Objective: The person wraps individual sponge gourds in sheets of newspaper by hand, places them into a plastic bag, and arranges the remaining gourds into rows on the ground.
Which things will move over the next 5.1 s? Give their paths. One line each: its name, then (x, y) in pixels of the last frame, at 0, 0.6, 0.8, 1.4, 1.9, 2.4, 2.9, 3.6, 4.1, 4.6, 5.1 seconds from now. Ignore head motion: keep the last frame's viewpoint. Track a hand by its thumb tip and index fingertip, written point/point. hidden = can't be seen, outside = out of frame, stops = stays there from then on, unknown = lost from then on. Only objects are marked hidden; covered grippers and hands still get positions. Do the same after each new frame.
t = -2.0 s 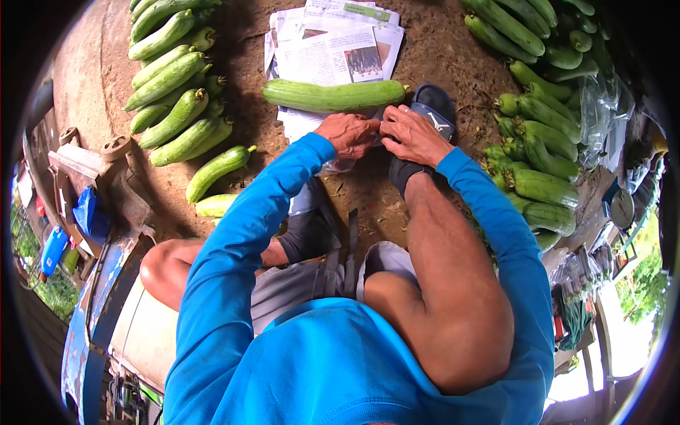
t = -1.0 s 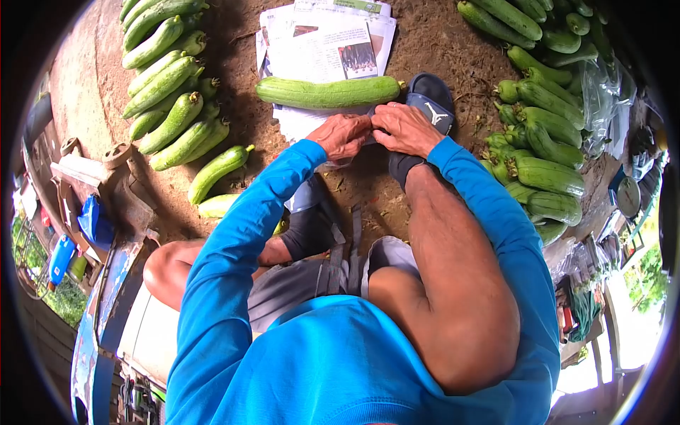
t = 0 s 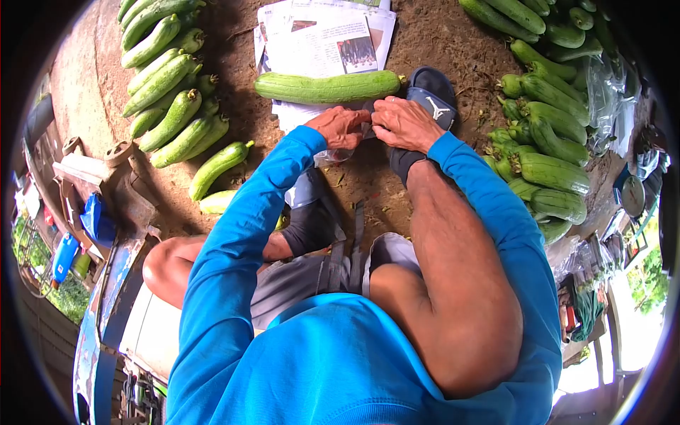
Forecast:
left hand: (360, 130)/(372, 114) (349, 145)/(360, 129) (358, 146)/(369, 123) (350, 147)/(376, 125) (353, 153)/(360, 133) (341, 155)/(353, 136) (340, 151)/(366, 128) (305, 128)/(289, 135) (300, 126)/(295, 138) (295, 119)/(299, 133) (286, 127)/(289, 137)
right hand: (380, 126)/(383, 121) (385, 134)/(388, 131) (387, 139)/(391, 135) (385, 140)/(385, 133) (383, 141)/(381, 131) (384, 140)/(383, 131) (385, 139)/(387, 136) (358, 127)/(373, 124) (349, 116)/(366, 129) (347, 110)/(350, 120) (353, 109)/(354, 119)

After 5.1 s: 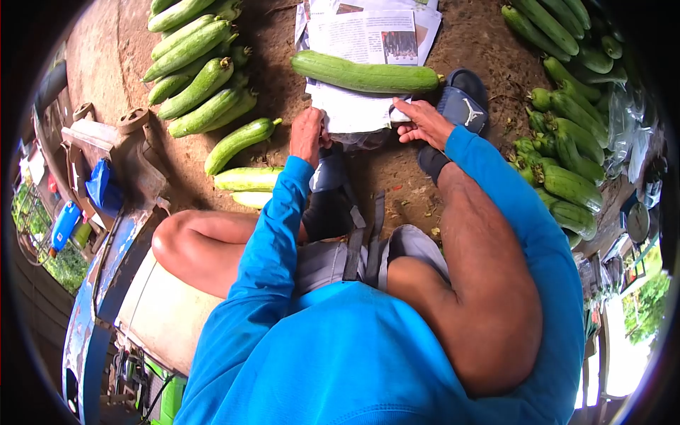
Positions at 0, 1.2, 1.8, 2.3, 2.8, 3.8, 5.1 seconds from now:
thick green sponge gourd: (365, 76) (365, 76) (365, 76) (365, 76) (368, 77) (364, 58) (391, 58)
newspaper sheet with group photo: (360, 54) (361, 53) (361, 53) (363, 44) (363, 50) (356, 52) (397, 65)
left hand: (321, 107)/(323, 118) (389, 138)/(381, 115) (391, 151)/(388, 140) (381, 115)/(392, 73) (365, 95)/(363, 62) (364, 58)/(350, 44) (368, 91)/(378, 44)
right hand: (392, 99)/(389, 109) (401, 93)/(396, 100) (397, 93)/(394, 101) (404, 79)/(394, 90) (405, 86)/(398, 95) (394, 93)/(387, 64) (418, 47)/(384, 79)

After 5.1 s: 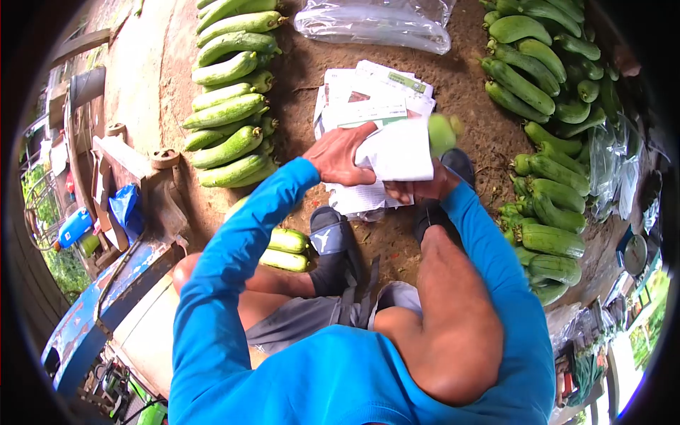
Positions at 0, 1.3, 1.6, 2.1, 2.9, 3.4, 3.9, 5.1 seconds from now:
thick green sponge gourd: (388, 145) (364, 112) (377, 87) (387, 74) (429, 51) (441, 54) (441, 56) (425, 35)
newspaper sheet with group photo: (393, 149) (365, 98) (378, 73) (390, 64) (432, 43) (442, 40) (440, 44) (424, 23)
clear plastic bag: (374, 21) (374, 21) outside outside outside outside outside (336, 64)
left hand: (367, 173)/(378, 133) (373, 115)/(366, 107) (368, 87)/(378, 91) (381, 68)/(394, 79) (408, 50)/(433, 61) (428, 56)/(443, 60) (410, 59)/(403, 52) (332, 118)/(341, 102)
right hand: (408, 136)/(381, 163) (399, 46)/(412, 33) (415, 32)/(416, 24) (412, 42)/(401, 24) (433, 56)/(427, 36) (421, 65)/(450, 48) (426, 65)/(447, 45) (422, 47)/(443, 32)

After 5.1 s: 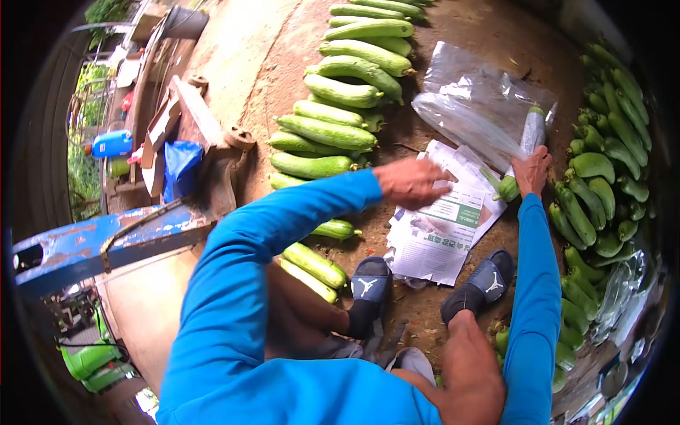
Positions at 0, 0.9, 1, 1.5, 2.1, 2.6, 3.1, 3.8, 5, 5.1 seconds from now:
thick green sponge gourd: (528, 152) (501, 184) stops
slender green sponge gourd: (327, 132) (327, 132) (327, 132) (339, 133) (356, 169) (425, 231) stops
newspaper sheet with group photo: (531, 141) (507, 170) stops
left hand: (432, 193)/(446, 183) (304, 145)/(304, 115) (310, 143)/(312, 113) (317, 137)/(315, 111) (335, 196)/(331, 168) (406, 246)/(416, 224) (393, 253)/(397, 249) (389, 254)/(398, 247) (417, 278)/(422, 271) (414, 278)/(419, 278)
right hand: (516, 155)/(537, 149) (455, 250)/(460, 213) (433, 268)/(439, 233) (416, 277)/(423, 248) (414, 266)/(419, 264) (408, 265)/(412, 260) (412, 268)/(420, 263) (420, 267)/(425, 263) (429, 259)/(432, 259) (429, 265)/(430, 260)

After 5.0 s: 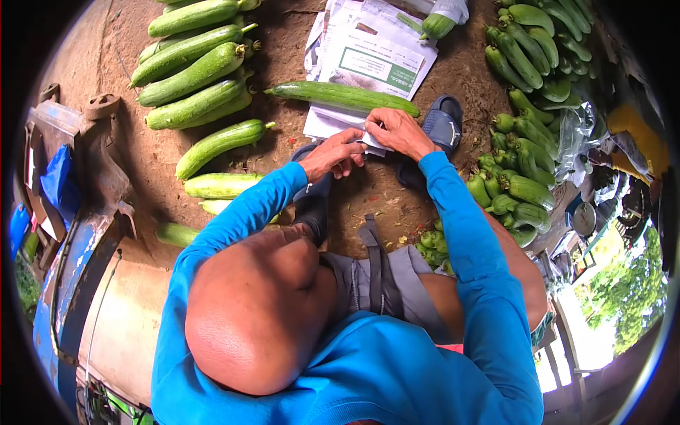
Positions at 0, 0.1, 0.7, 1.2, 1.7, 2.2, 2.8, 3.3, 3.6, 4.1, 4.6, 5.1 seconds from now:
slender green sponge gourd: (344, 97) (344, 97) (344, 97) (344, 97) (344, 97) (344, 97) (347, 98) (350, 108) (349, 112) (351, 96) (356, 81) (365, 45)
newspaper sheet with green box: (363, 83) (363, 83) (362, 80) (362, 80) (362, 80) (362, 80) (362, 80) (366, 83) (366, 83) (365, 79) (370, 86) (370, 47)
small white paper scrap: hidden hidden hidden hidden (374, 143) (388, 203) stops
left hand: (365, 148)/(363, 139) (360, 149)/(363, 148) (341, 140)/(355, 147) (355, 142)/(363, 148) (367, 141)/(370, 150) (374, 187)/(379, 201) (308, 103)/(319, 66) (308, 112)/(321, 80) (311, 114)/(321, 84) (345, 124)/(363, 90) (357, 93)/(364, 63) (345, 90)/(367, 55)
right hand: (370, 122)/(372, 121) (372, 129)/(369, 123) (387, 141)/(361, 121) (387, 137)/(359, 120) (387, 136)/(358, 121) (389, 139)/(359, 121) (350, 149)/(353, 121) (360, 144)/(365, 143) (366, 138)/(370, 135) (382, 87)/(386, 84) (370, 104)/(380, 71) (378, 66)/(396, 45)

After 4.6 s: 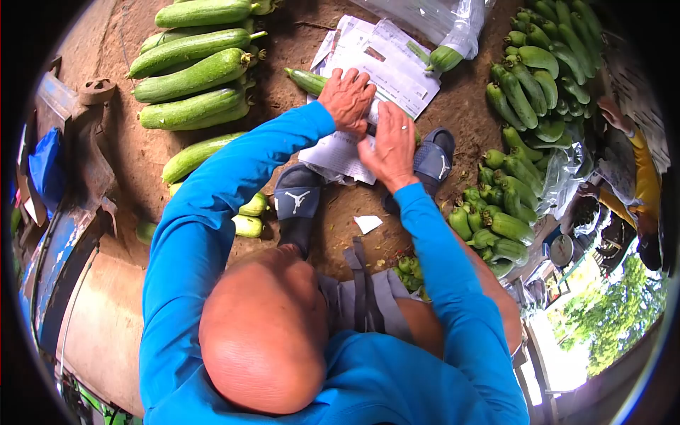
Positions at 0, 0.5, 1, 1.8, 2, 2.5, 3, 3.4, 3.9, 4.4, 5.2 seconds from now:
thick green sponge gourd: (462, 30) (462, 30) (462, 30) (462, 30) (462, 30) (466, 27) (477, 18) (475, 21) (467, 26) stops
slender green sponge gourd: (356, 104) (370, 67) (438, 118) (417, 47) (426, 33) (441, 17) (455, 7) (446, 14) (440, 16) stops
newspaper sheet with group photo: (464, 27) (464, 27) (464, 27) (464, 27) (464, 27) (477, 25) (483, 13) (477, 17) (469, 23) stops
newspaper sheet with green box: (370, 112) (375, 71) (453, 131) (420, 41) (428, 25) (445, 8) outside (450, 4) (444, 5) stops
clear plastic bag: (425, 16) (425, 16) (425, 16) outside outside outside outside outside outside stops
left hand: (356, 118)/(368, 89) (346, 115)/(374, 83) (384, 118)/(433, 75) (402, 56)/(405, 48) (432, 18)/(426, 30) (437, 18)/(430, 14) (450, 19)/(433, 20) (427, 48)/(416, 27) (175, 41)/(165, 31) (227, 57)/(209, 52) (190, 69)/(186, 62)
right hand: (368, 132)/(383, 100) (380, 93)/(402, 74) (455, 86)/(436, 133) (459, 19)/(460, 15) (458, 18)/(464, 12) (458, 42)/(481, 41) (461, 33)/(481, 31) (450, 38)/(466, 27) (451, 73)/(470, 60) (494, 188)/(494, 174) (404, 151)/(405, 137)

